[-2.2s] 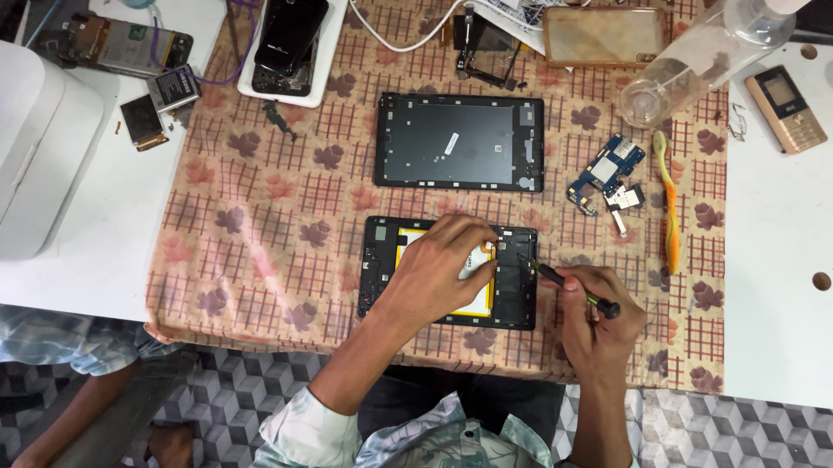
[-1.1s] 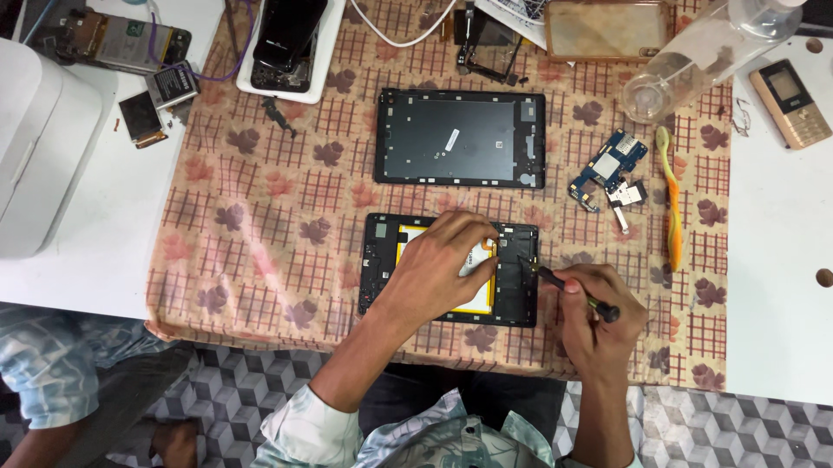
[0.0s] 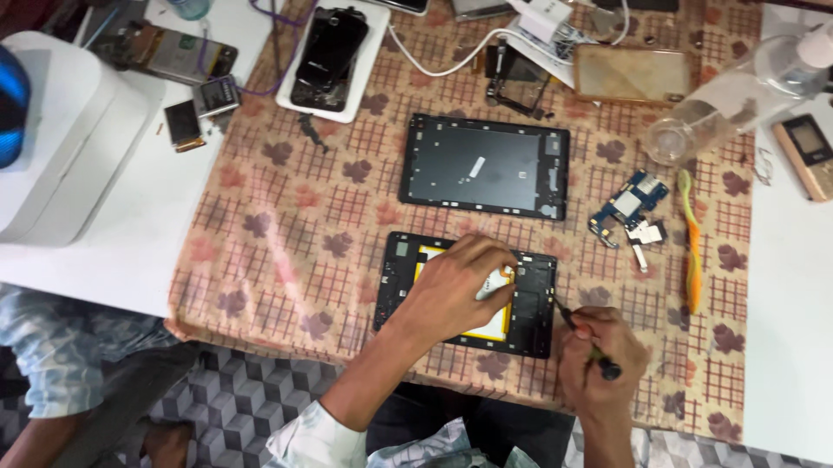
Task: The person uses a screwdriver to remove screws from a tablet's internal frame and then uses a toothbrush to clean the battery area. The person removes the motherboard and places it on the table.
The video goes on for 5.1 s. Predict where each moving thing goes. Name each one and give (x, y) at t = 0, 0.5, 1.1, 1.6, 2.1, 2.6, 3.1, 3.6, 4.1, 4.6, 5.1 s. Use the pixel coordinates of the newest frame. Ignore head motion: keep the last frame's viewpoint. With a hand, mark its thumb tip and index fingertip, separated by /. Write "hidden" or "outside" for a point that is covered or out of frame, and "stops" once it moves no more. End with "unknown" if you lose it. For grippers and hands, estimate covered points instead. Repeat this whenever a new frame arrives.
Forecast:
black and green screwdriver: (584, 338) (590, 329) (568, 311) (558, 301) (551, 296) (579, 304) (554, 311) (614, 267) (600, 261) (620, 263) (617, 264)
left hand: (508, 290)/(508, 267) (500, 294)/(506, 246) (477, 281)/(499, 252) (507, 297)/(497, 257) (497, 279)/(492, 269) (492, 259)/(480, 260) (495, 277)/(480, 275) (496, 280)/(492, 273) (492, 269)/(482, 264) (484, 258)/(473, 260) (482, 259)/(467, 262)
right hand: (582, 320)/(579, 320) (587, 310)/(578, 312) (578, 312)/(572, 301) (555, 293)/(551, 285) (546, 286)/(544, 282) (579, 291)/(575, 293) (565, 295)/(559, 292) (599, 265)/(595, 251) (583, 250)/(568, 240) (603, 248)/(576, 239) (600, 249)/(569, 238)

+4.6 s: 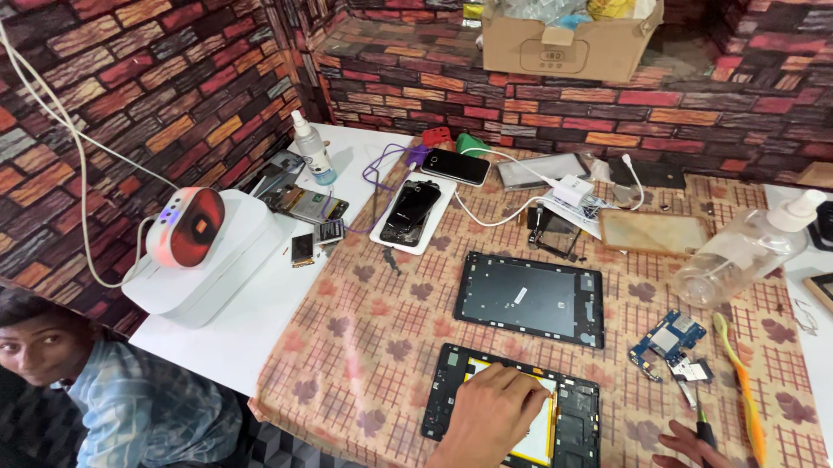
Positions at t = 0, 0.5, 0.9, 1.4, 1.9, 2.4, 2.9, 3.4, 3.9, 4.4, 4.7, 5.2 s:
black and green screwdriver: (705, 436) (702, 436) (695, 441) (693, 447) (699, 445) (687, 419) (673, 421) (674, 424) (662, 417) (670, 420) (679, 427) (691, 454)
left hand: (543, 395)/(532, 396) (541, 396)/(527, 397) (532, 388)/(533, 375) (533, 395)/(528, 376) (552, 410)/(552, 389) (561, 414)/(560, 386) (550, 414)/(554, 389) (545, 411)/(547, 384) (541, 413)/(543, 387) (542, 415)/(542, 391) (543, 417)/(543, 393) (543, 422)/(544, 401)
right hand: (680, 413)/(648, 401) (676, 414)/(640, 399) (666, 421)/(632, 405) (667, 436)/(630, 412) (659, 435)/(673, 400) (604, 464)/(706, 410) (656, 423)/(679, 384) (686, 391)/(658, 362) (687, 379)/(655, 353) (686, 385)/(659, 366) (675, 388)/(660, 369) (629, 413)/(687, 381)

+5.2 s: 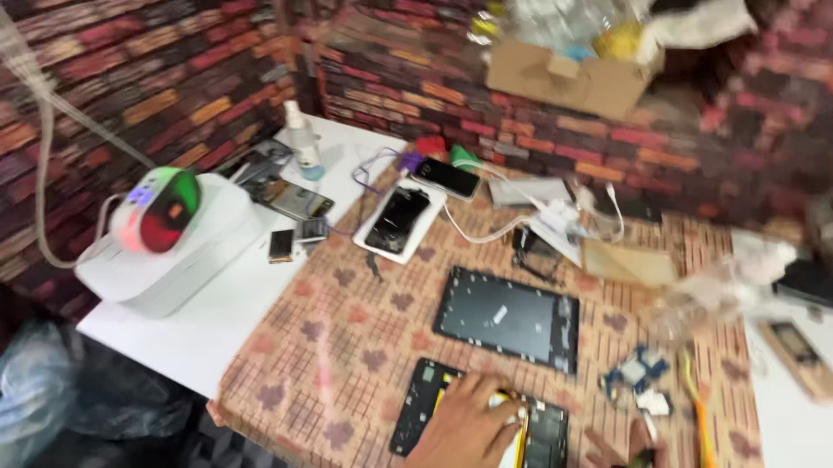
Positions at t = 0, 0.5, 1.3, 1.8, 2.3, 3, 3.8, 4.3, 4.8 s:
black and green screwdriver: (642, 459) (664, 457) outside outside outside outside outside (659, 464) (640, 446)
left hand: (513, 426)/(516, 405) (548, 441)/(553, 413) (554, 445)/(553, 407) outside outside/(562, 467) outside/(546, 432) outside outside/(548, 456) outside/(553, 449)
right hand: (590, 417)/(646, 390) outside/(695, 447) outside/(702, 451) outside/(673, 463) outside outside outside outside outside/(657, 461)

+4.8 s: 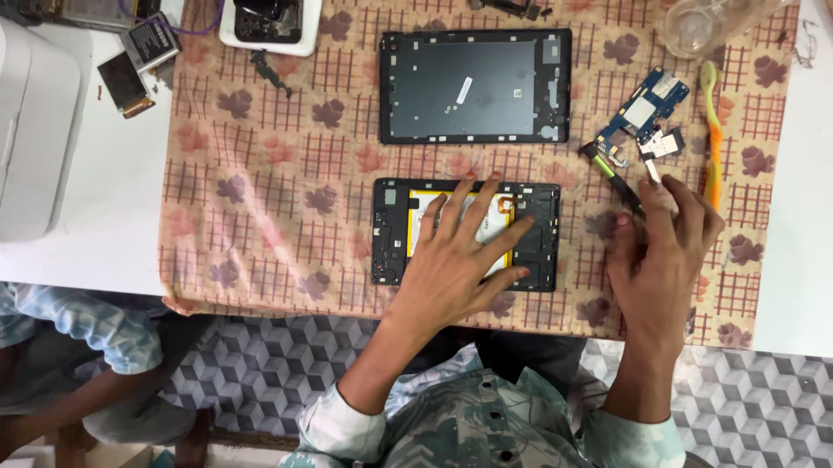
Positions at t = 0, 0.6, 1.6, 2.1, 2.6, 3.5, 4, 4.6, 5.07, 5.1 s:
black and green screwdriver: (621, 187) (610, 196) (610, 196) (610, 196) (610, 196) (610, 196) (610, 196) (591, 190) (602, 319) (583, 321)
orange and yellow toothbrush: (715, 140) (715, 140) (595, 297) (542, 309) (536, 305) (565, 294) (542, 286) (633, 210) (621, 339) (603, 346)
left hand: (523, 270)/(523, 218) (504, 242)/(507, 197) (505, 242)/(513, 209) (510, 248)/(512, 212) (508, 247)/(508, 211) (507, 247)/(506, 211) stops
right hand: (627, 219)/(637, 191) (691, 193)/(713, 169) (574, 296)/(575, 279) (542, 310)/(544, 300) (545, 313)/(547, 303) (561, 306)/(559, 295) (552, 305)/(553, 296) (593, 226)/(632, 231) (576, 293)/(582, 294) (564, 301)/(570, 302)

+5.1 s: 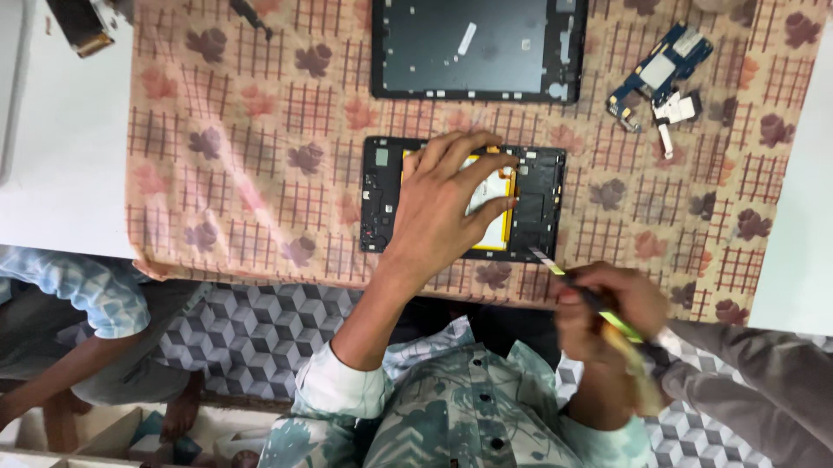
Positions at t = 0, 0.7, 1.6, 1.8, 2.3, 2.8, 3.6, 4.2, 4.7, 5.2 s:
black and green screwdriver: (595, 303) (544, 305) (545, 303) (545, 303) (548, 302) (544, 301) (544, 291) (530, 316) (642, 272) (623, 166)
orange and yellow toothbrush: (627, 355) (531, 338) (532, 333) (533, 333) (534, 330) (532, 329) (537, 323) (509, 334) (633, 296) (619, 208)
right hand: (571, 272)/(577, 272) (521, 279)/(524, 274) (517, 277)/(524, 275) (519, 277)/(525, 276) (516, 274)/(525, 273) (517, 274)/(523, 274) (517, 271)/(521, 271) (507, 282)/(516, 282) (620, 243)/(627, 255) (617, 226)/(618, 203)

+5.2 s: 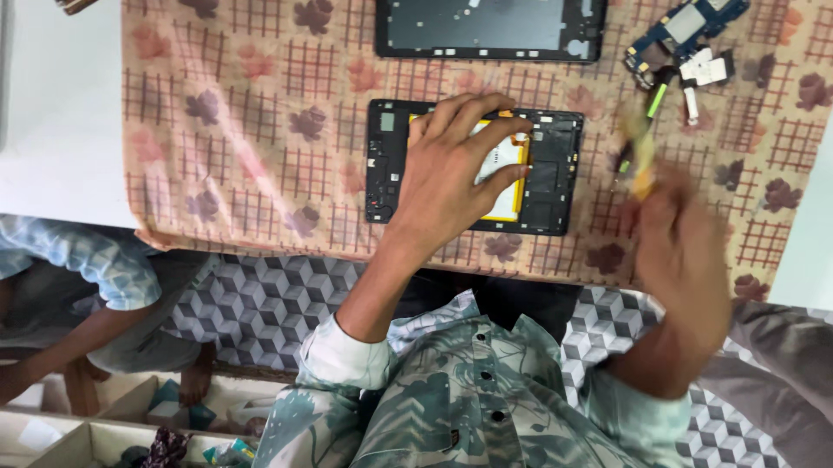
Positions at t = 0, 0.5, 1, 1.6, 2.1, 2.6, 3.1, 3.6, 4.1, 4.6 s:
orange and yellow toothbrush: (642, 175) (571, 247) (574, 260) (547, 250) (541, 220) (539, 225) (556, 223) (558, 203) (549, 168) (544, 169)
left hand: (521, 174)/(524, 128) (524, 176)/(526, 129) (524, 179)/(527, 134) (526, 171)/(518, 128) (523, 179)/(523, 133) (535, 172)/(505, 145) (525, 174)/(517, 133) (523, 169)/(521, 124) (522, 165)/(522, 119) (524, 164)/(520, 125)
right hand: (638, 195)/(641, 170) (576, 261)/(555, 240) (583, 274)/(568, 248) (545, 311)/(558, 221) (531, 286)/(548, 214) (532, 281)/(547, 208) (548, 254)/(547, 198) (557, 248)/(555, 188) (538, 239)/(551, 165) (537, 246)/(551, 174)

